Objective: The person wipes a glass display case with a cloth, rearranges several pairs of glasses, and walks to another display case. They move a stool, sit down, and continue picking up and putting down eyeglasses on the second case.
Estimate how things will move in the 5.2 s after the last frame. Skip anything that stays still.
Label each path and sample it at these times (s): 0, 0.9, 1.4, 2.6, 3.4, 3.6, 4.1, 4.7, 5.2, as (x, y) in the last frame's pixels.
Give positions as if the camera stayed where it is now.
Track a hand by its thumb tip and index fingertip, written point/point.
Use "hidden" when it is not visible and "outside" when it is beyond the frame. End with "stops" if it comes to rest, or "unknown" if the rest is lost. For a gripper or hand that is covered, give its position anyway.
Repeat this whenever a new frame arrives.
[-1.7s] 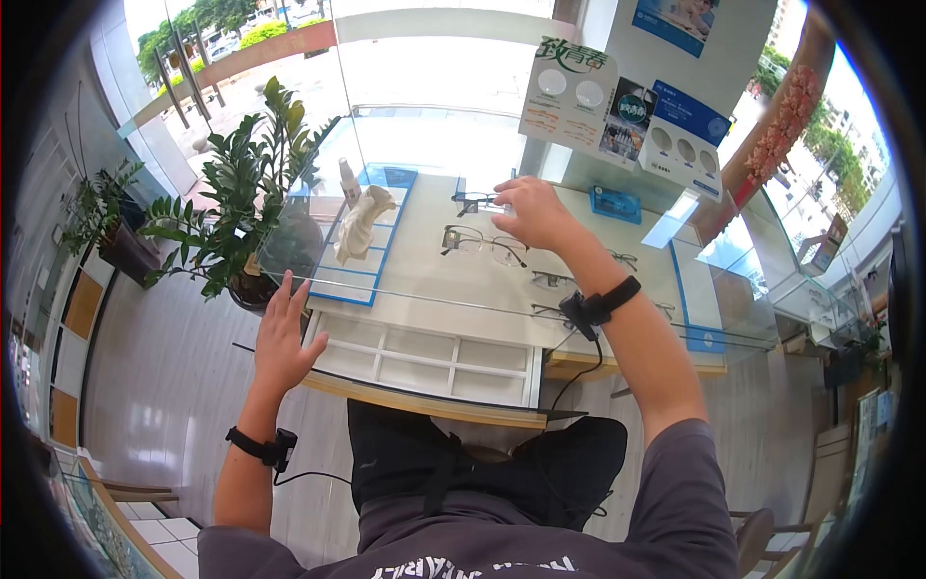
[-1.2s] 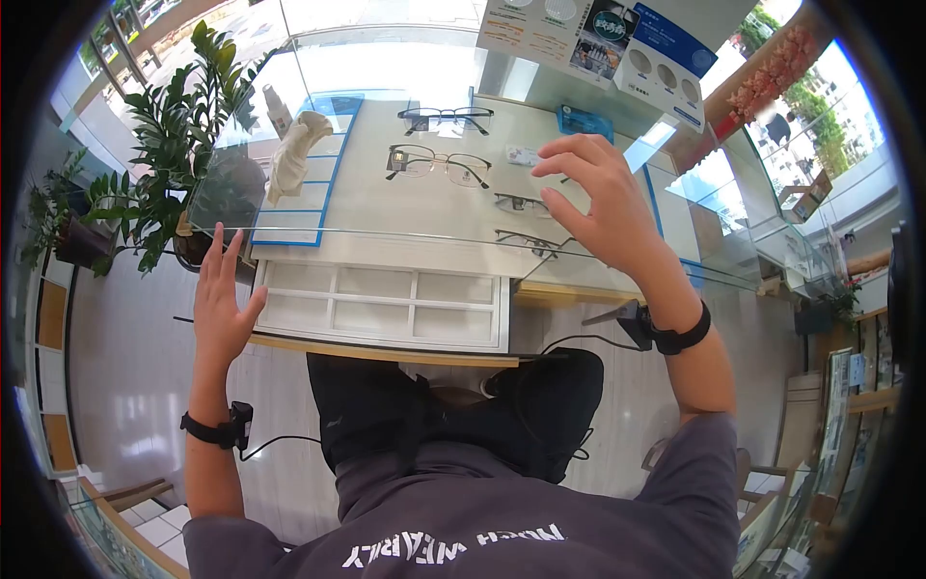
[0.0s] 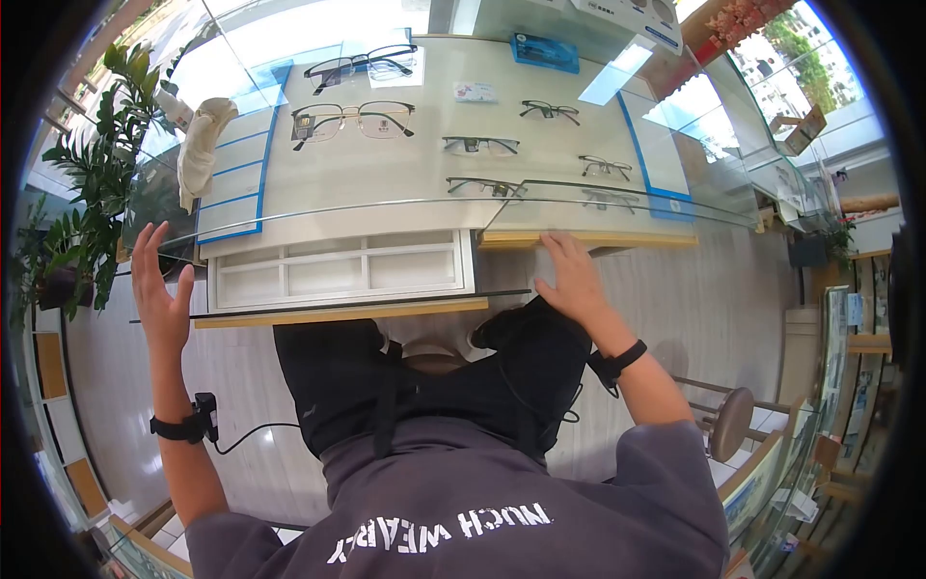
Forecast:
white compartment drawer with wood and glass front: (586, 239) (587, 241) (587, 242) (580, 279) (594, 280) (601, 278) (598, 287) (595, 297) (589, 297)
left hand: (186, 268)/(163, 225) (182, 259)/(165, 222) (183, 258)/(165, 221) (185, 264)/(166, 225) (491, 337)/(495, 301) (522, 323)/(507, 302) (521, 337)/(511, 332) (519, 343)/(508, 342) (511, 347)/(509, 343)
right hand: (542, 279)/(548, 236) (540, 283)/(546, 236) (517, 263)/(493, 228) (568, 269)/(589, 232) (524, 311)/(550, 296) (525, 328)/(556, 311) (525, 360)/(546, 325) unknown

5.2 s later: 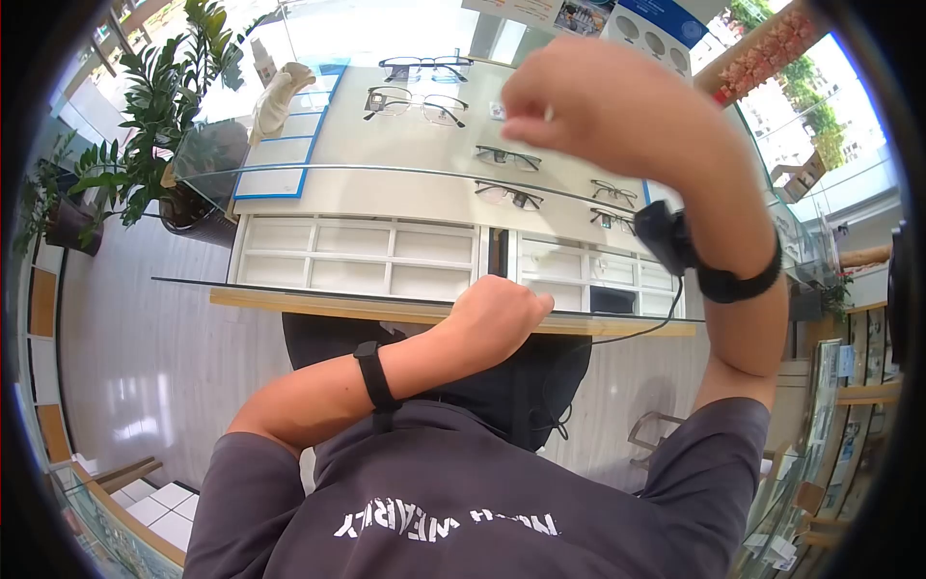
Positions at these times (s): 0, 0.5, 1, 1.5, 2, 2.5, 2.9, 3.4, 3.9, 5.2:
black half-rim eyeglasses: (508, 156) (508, 156) (508, 156) (496, 169) (496, 175) (451, 230) (511, 115) (522, 79) (512, 87) (529, 94)
dark-framed eyeglasses with tag: (508, 194) (508, 194) (508, 194) (500, 189) (498, 193) (465, 253) (528, 144) (524, 96) (516, 108) (515, 117)
white compartment drawer with wood and glass front: (593, 287) (573, 278) (589, 282) stops
left hand: (524, 314)/(523, 311) (525, 321)/(524, 311) (425, 284)/(405, 297) (284, 259)/(269, 265) (287, 258)/(273, 260) stops
right hand: (516, 123)/(525, 114) (521, 209)/(521, 201) (516, 196)/(513, 172) (511, 196)/(514, 186) (512, 197)/(510, 194) (483, 247)/(485, 242) (555, 146)/(557, 141) (549, 102)/(547, 96) (540, 112)/(545, 108) (541, 118)/(542, 119)

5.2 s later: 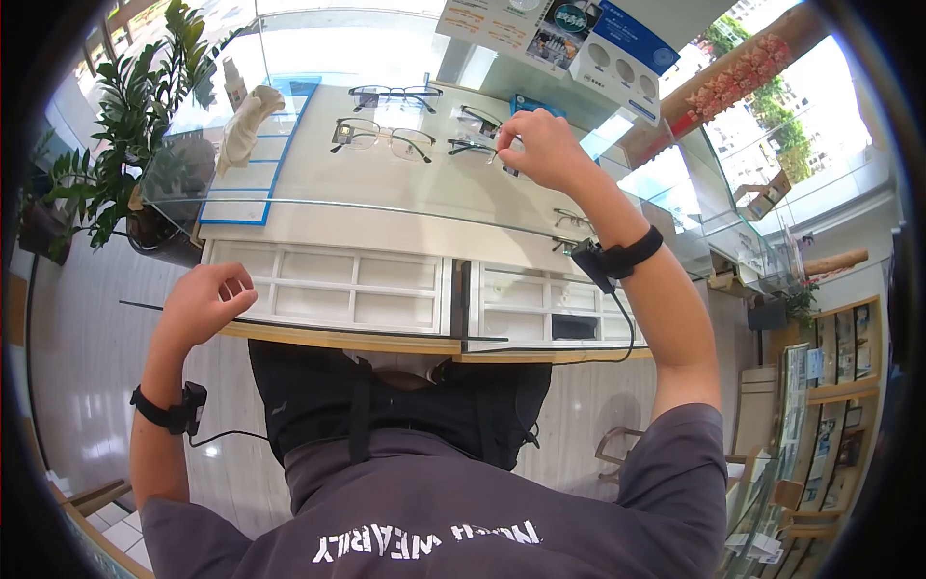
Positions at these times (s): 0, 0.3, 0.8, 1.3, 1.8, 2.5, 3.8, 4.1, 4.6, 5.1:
green-framed eyeglasses: (535, 167) (535, 167) (535, 167) (535, 167) (529, 162) (520, 183) (550, 106) (550, 113) (563, 123) (563, 123)
right hand: (508, 154)/(509, 154) (509, 159)/(509, 156) (466, 298)/(464, 295) (536, 215)/(538, 212) (536, 179)/(540, 167) (520, 204)/(521, 185) (571, 127)/(568, 122) (568, 134)/(566, 126) (553, 253)/(557, 254) (599, 290)/(593, 286)

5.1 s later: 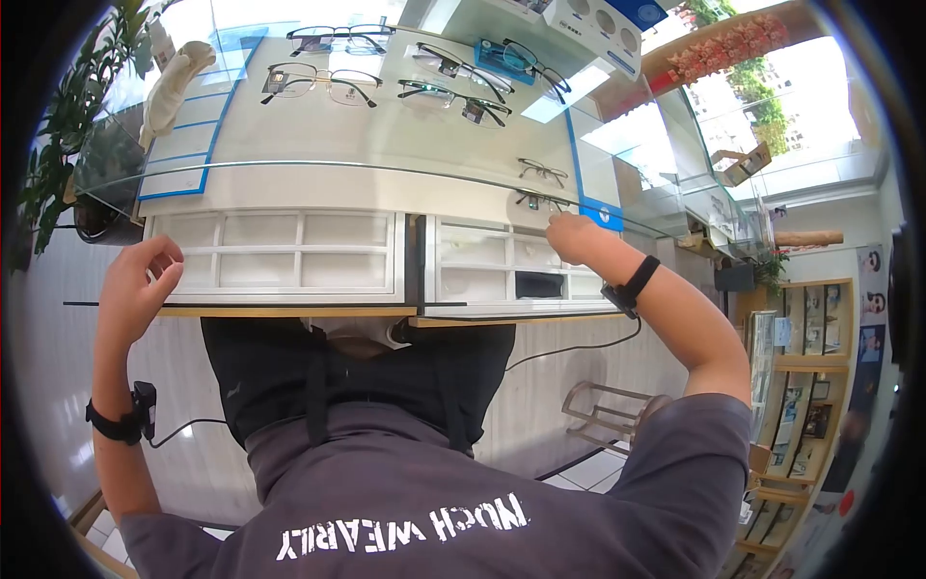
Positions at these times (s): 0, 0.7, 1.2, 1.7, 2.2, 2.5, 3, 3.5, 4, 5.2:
thin-framed eyeglasses: (543, 171) (536, 168) (536, 182) (499, 201) (477, 233) (492, 228) (584, 111) (562, 106) (563, 110) (580, 117)
black eyeglasses with tag: (541, 201) (535, 198) (530, 196) (496, 221) (476, 259) (498, 264) (581, 139) (560, 135) (563, 136) (573, 138)
left hand: (175, 269)/(168, 267) (174, 266)/(169, 262) (173, 266)/(168, 260) (172, 265)/(165, 260) (171, 269)/(164, 266) (171, 270)/(165, 265) (170, 270)/(165, 266) (170, 270)/(163, 268) (165, 265)/(155, 265) (183, 209)/(164, 139)
right hand: (567, 247)/(561, 243) (553, 199)/(551, 193) (551, 198)/(550, 199) (521, 220)/(518, 220) (508, 257)/(505, 254) (533, 267)/(530, 261) (604, 150)/(605, 144) (581, 145)/(579, 140) (583, 147)/(582, 132) (509, 291)/(559, 195)

